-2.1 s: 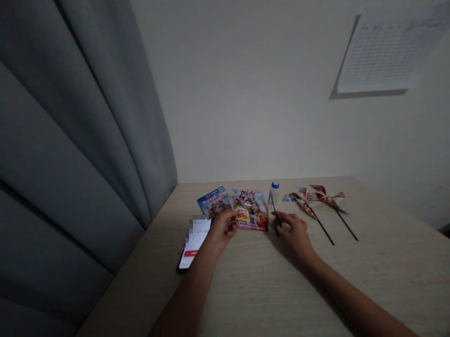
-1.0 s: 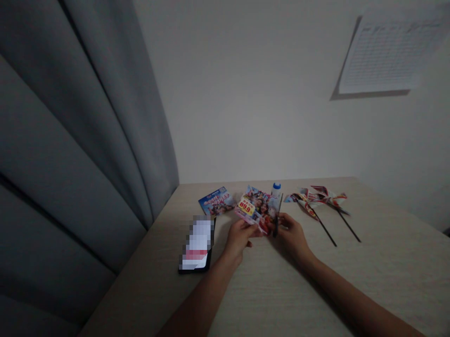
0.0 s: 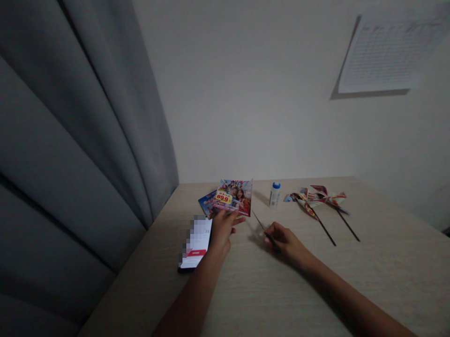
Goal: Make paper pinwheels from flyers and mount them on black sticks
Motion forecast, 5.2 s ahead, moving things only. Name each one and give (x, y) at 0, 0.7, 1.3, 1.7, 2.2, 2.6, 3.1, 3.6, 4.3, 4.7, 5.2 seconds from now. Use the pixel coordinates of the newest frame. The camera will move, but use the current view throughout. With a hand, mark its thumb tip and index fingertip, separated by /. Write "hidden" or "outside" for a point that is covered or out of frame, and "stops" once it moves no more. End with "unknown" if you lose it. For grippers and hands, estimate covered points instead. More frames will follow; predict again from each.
colorful square flyer with yellow price tag: (234, 198) (237, 199) (237, 199) (236, 198) (236, 198) (236, 199) (239, 200) (240, 199) (243, 200) (247, 201) (247, 201)
left hand: (241, 210)/(236, 209) (243, 211)/(238, 211) (242, 212)/(237, 210) (242, 211)/(237, 211) (243, 211)/(238, 211) (242, 212)/(237, 211) (245, 212)/(241, 210) (245, 212)/(240, 211) (248, 214)/(244, 212) (250, 216)/(247, 212) (251, 216)/(248, 213)

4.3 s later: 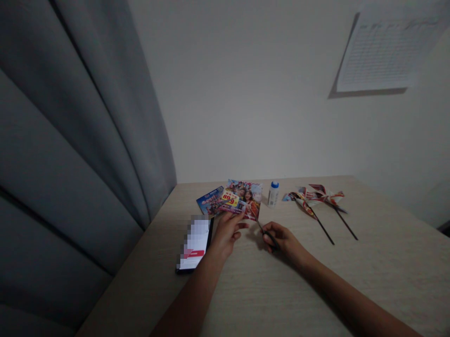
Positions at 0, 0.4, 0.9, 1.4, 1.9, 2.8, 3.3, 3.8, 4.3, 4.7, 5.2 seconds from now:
colorful square flyer with yellow price tag: (242, 199) (246, 200) (246, 201) (249, 202) (249, 203) (249, 207) (251, 218) (250, 223) (252, 231) stops
black-handled scissors: (264, 231) (264, 229) (262, 226) (262, 224) (262, 223) (268, 224) (266, 235) (278, 228) (270, 214) (266, 206) (261, 201)
left hand: (247, 213)/(243, 212) (249, 215)/(246, 211) (250, 216)/(247, 212) (253, 218)/(250, 214) (253, 218)/(251, 214) (240, 213)/(235, 213) (249, 228)/(249, 213) (249, 231)/(249, 219) (251, 238)/(251, 225) stops
right hand: (263, 237)/(264, 235) (265, 236)/(264, 234) (264, 235)/(264, 233) (264, 233)/(264, 232) (264, 233)/(263, 232) (264, 235)/(267, 233) (268, 241)/(271, 237) (289, 235)/(282, 229) (278, 218)/(278, 218) (270, 214)/(267, 215) (270, 213)/(267, 213)

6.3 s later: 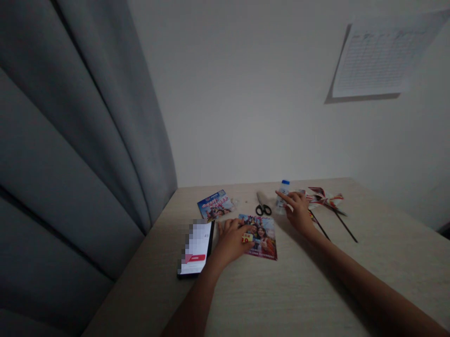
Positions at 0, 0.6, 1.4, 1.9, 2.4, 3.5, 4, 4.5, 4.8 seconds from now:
white glue bottle with blue cap: (283, 194) (268, 213) (265, 215) (265, 216) (281, 205) stops
left hand: (254, 245)/(254, 229) (251, 242)/(254, 230) (252, 242)/(252, 228) (252, 242)/(252, 228) (252, 243)/(252, 228) (244, 238)/(250, 228) (248, 237)/(250, 224) stops
right hand: (289, 206)/(277, 192) (262, 219)/(268, 222) (260, 223)/(262, 221) (260, 224)/(262, 222) (285, 210)/(278, 197) (286, 211)/(275, 202) (268, 251)/(261, 247) (271, 253)/(262, 247) (268, 243)/(260, 244)

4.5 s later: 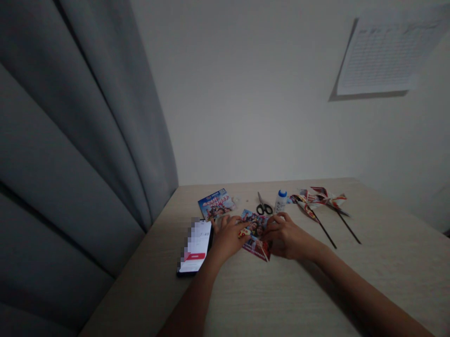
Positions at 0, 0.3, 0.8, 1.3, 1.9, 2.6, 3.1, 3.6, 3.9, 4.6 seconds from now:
left hand: (249, 237)/(251, 224) (249, 237)/(251, 224) (249, 238)/(250, 226) (249, 240)/(253, 225) (250, 240)/(259, 234) stops
right hand: (272, 253)/(262, 246) (268, 243)/(260, 243) (267, 240)/(263, 241) (261, 235)/(262, 232) (262, 235)/(262, 236) (262, 240)/(260, 239) stops

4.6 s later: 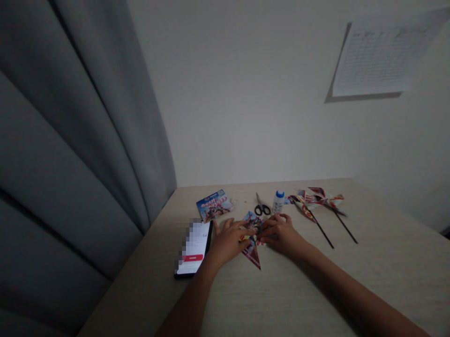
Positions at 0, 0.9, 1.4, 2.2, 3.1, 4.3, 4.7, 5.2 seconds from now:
left hand: (249, 244)/(255, 234) (250, 246)/(256, 238) (250, 244)/(251, 228) (243, 236)/(250, 228) (251, 237)/(248, 237) (253, 241)/(254, 241) (249, 234)/(249, 231) (248, 240)/(251, 235)
right hand: (261, 240)/(258, 240) (262, 241)/(258, 240) (260, 239)/(257, 237) (284, 212)/(274, 205) stops

